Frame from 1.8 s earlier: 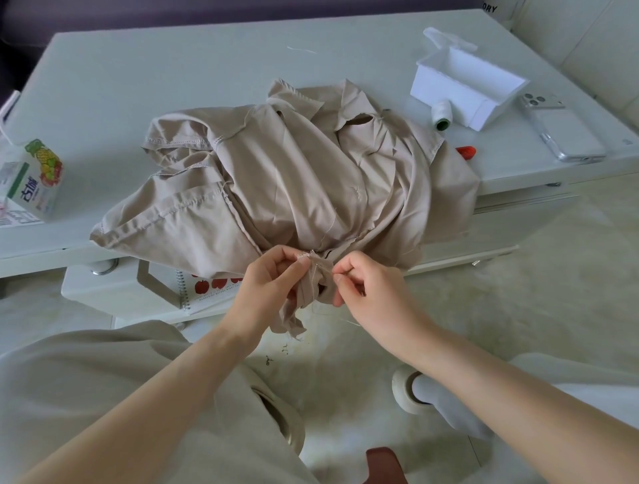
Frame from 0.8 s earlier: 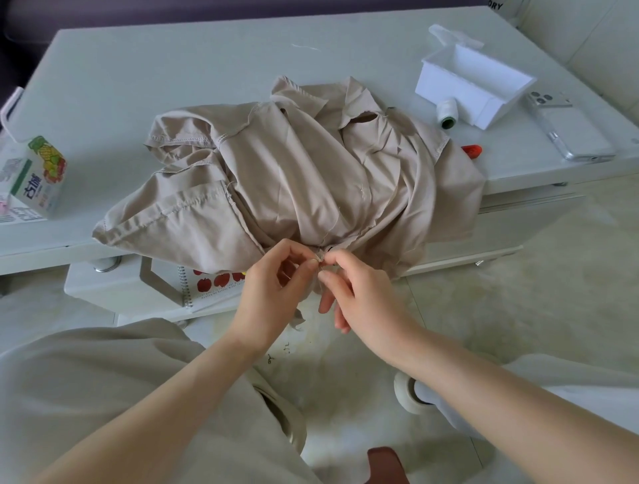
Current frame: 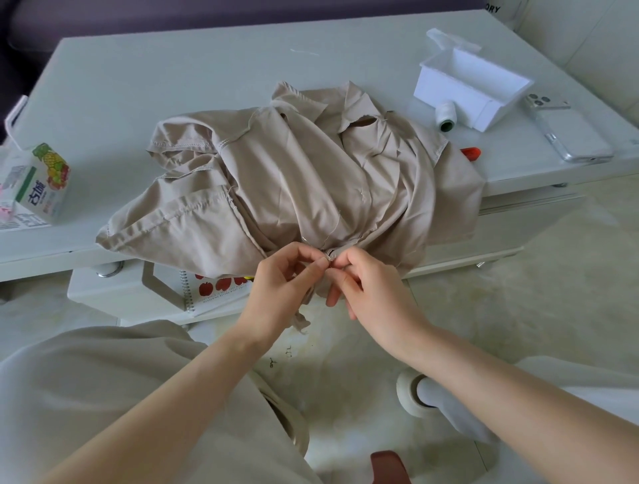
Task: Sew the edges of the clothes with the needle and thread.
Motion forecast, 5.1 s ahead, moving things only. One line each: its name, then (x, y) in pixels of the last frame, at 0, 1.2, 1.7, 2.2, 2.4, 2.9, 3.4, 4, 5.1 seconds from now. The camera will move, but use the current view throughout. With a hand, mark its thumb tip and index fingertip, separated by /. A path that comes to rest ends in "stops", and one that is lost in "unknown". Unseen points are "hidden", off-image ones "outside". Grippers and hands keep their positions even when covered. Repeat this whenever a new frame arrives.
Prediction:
sewing needle with white thread: (329, 263) (327, 233) (316, 235) (309, 233) (311, 234) (324, 234) (317, 232) (316, 237) (403, 215)
left hand: (323, 258)/(326, 267) (333, 238)/(336, 247) (329, 243)/(332, 251) (321, 240)/(325, 249) (322, 243)/(326, 250) (336, 243)/(340, 249) (335, 246)/(340, 254) (329, 255)/(332, 262) (317, 265)/(326, 278)
right hand: (325, 267)/(331, 279) (361, 337)/(338, 320) (339, 262)/(348, 260) (345, 305)/(351, 313) (375, 341)/(352, 324) (360, 263)/(361, 273) (339, 253)/(346, 280) (373, 311)/(373, 310) (403, 223)/(391, 230)

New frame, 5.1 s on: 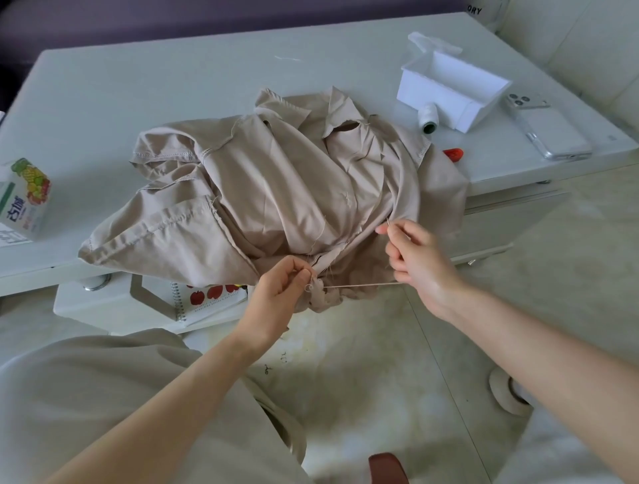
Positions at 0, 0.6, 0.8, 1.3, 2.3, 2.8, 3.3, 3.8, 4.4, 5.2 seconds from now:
sewing needle with white thread: (388, 219) (362, 257) (325, 272) (322, 274) (323, 277) (324, 276) hidden hidden (277, 251) (281, 246)
left hand: (304, 271)/(313, 284) (306, 272)/(314, 283) (305, 268)/(314, 278) (298, 263)/(306, 271) (305, 264)/(315, 281) (306, 264)/(318, 280) (313, 272)/(316, 283) (311, 275)/(315, 287) (293, 264)/(306, 270) (296, 263)/(306, 271)
right hand: (389, 226)/(377, 234) (379, 267)/(363, 264) (338, 269)/(326, 268) (335, 278)/(323, 283) (324, 283)/(317, 291) (322, 279)/(309, 285) (319, 275)/(316, 281) (324, 278)/(321, 271) (348, 263)/(339, 269) (360, 262)/(358, 259)

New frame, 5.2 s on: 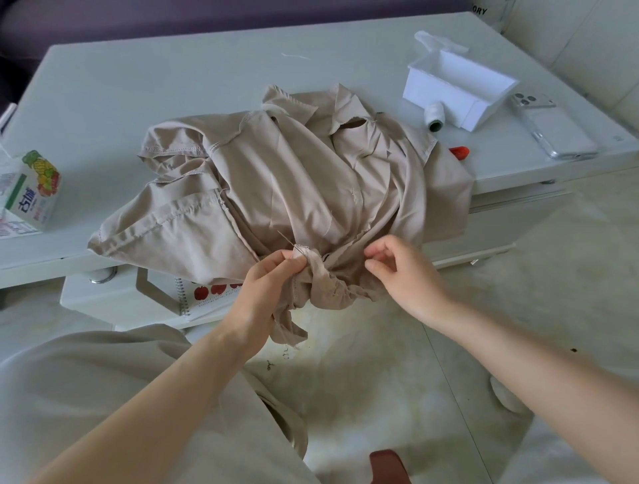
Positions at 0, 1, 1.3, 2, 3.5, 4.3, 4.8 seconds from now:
sewing needle with white thread: (288, 240) (318, 247) (363, 231) (373, 240) (336, 254) (323, 250) (332, 248)
left hand: (303, 258)/(312, 266) (315, 252)/(318, 268) (315, 234)/(319, 247) (325, 239)/(331, 250) (331, 255)/(332, 261) (314, 238)/(317, 245) (326, 244)/(329, 251)
right hand: (365, 258)/(364, 254) (324, 241)/(313, 250) (371, 234)/(360, 245) (388, 240)/(374, 243) (339, 252)/(337, 257) (323, 264)/(319, 249) (333, 255)/(339, 268)

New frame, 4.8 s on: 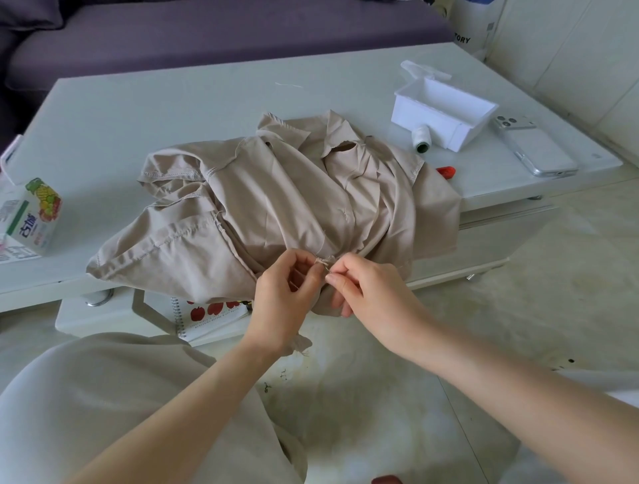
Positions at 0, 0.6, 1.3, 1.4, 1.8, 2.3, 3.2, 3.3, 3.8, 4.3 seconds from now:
sewing needle with white thread: (324, 266) (319, 270) (317, 262) (334, 261) (332, 262) (389, 224) (387, 282) (363, 275) (343, 287) (342, 285)
left hand: (320, 263)/(322, 269) (310, 259)/(312, 266) (312, 262)/(318, 267) (316, 266)/(323, 270) (327, 274)/(332, 282) (321, 277)/(326, 285) (318, 276)/(325, 285) (320, 275)/(325, 285) (323, 270)/(329, 285) (324, 275)/(330, 287)
right hand: (326, 274)/(332, 286) (324, 281)/(327, 296) (347, 285)/(342, 273) (355, 249)/(346, 260) (335, 251)/(324, 260) (388, 225)/(374, 232) (406, 282)/(382, 277) (382, 281)/(367, 281) (344, 288)/(338, 297) (337, 288)/(328, 294)

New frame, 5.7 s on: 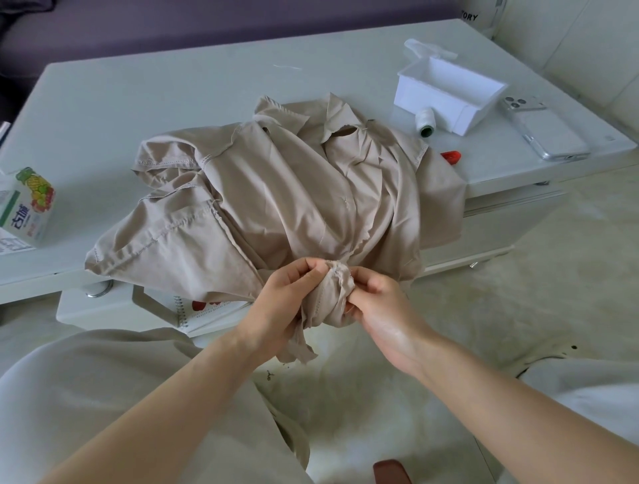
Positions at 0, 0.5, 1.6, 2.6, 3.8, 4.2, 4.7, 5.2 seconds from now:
sewing needle with white thread: hidden hidden (329, 254) (336, 221) (339, 268) (329, 267) (328, 270) (324, 266)
left hand: (326, 264)/(339, 275) (319, 261)/(336, 276) (318, 260)/(331, 274) (320, 261)/(328, 274) (314, 262)/(314, 268) (317, 264)/(314, 268) (316, 269)/(314, 271) (316, 264)/(306, 259)
right hand: (333, 282)/(321, 280) (335, 272)/(328, 281) (339, 256)/(331, 251) (342, 217)/(320, 220) (353, 266)/(346, 276) (347, 269)/(343, 281) (339, 268)/(337, 279) (335, 266)/(333, 280)

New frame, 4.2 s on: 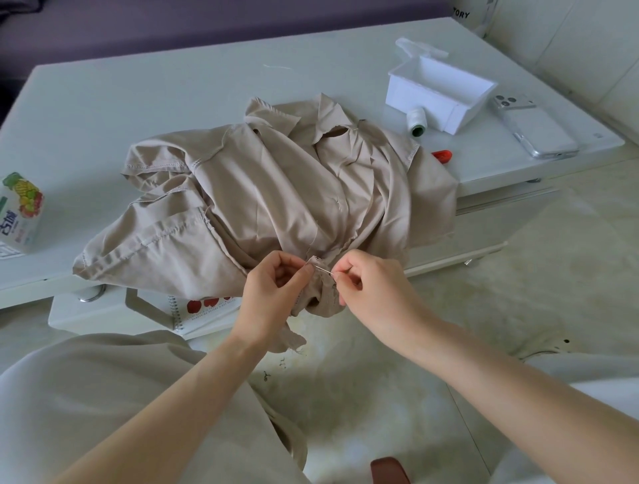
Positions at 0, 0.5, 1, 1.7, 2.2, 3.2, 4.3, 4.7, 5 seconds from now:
sewing needle with white thread: (321, 268) (320, 271) (316, 267) (307, 263) (303, 262) (313, 259) (290, 247) (313, 264) (314, 265)
right hand: (339, 270)/(335, 282) (331, 269)/(329, 280) (327, 268)/(326, 281) (317, 261)/(315, 265) (310, 271)/(302, 263) (323, 260)/(321, 285) (319, 255)/(325, 290) (319, 260)/(323, 285) (317, 265)/(322, 288)

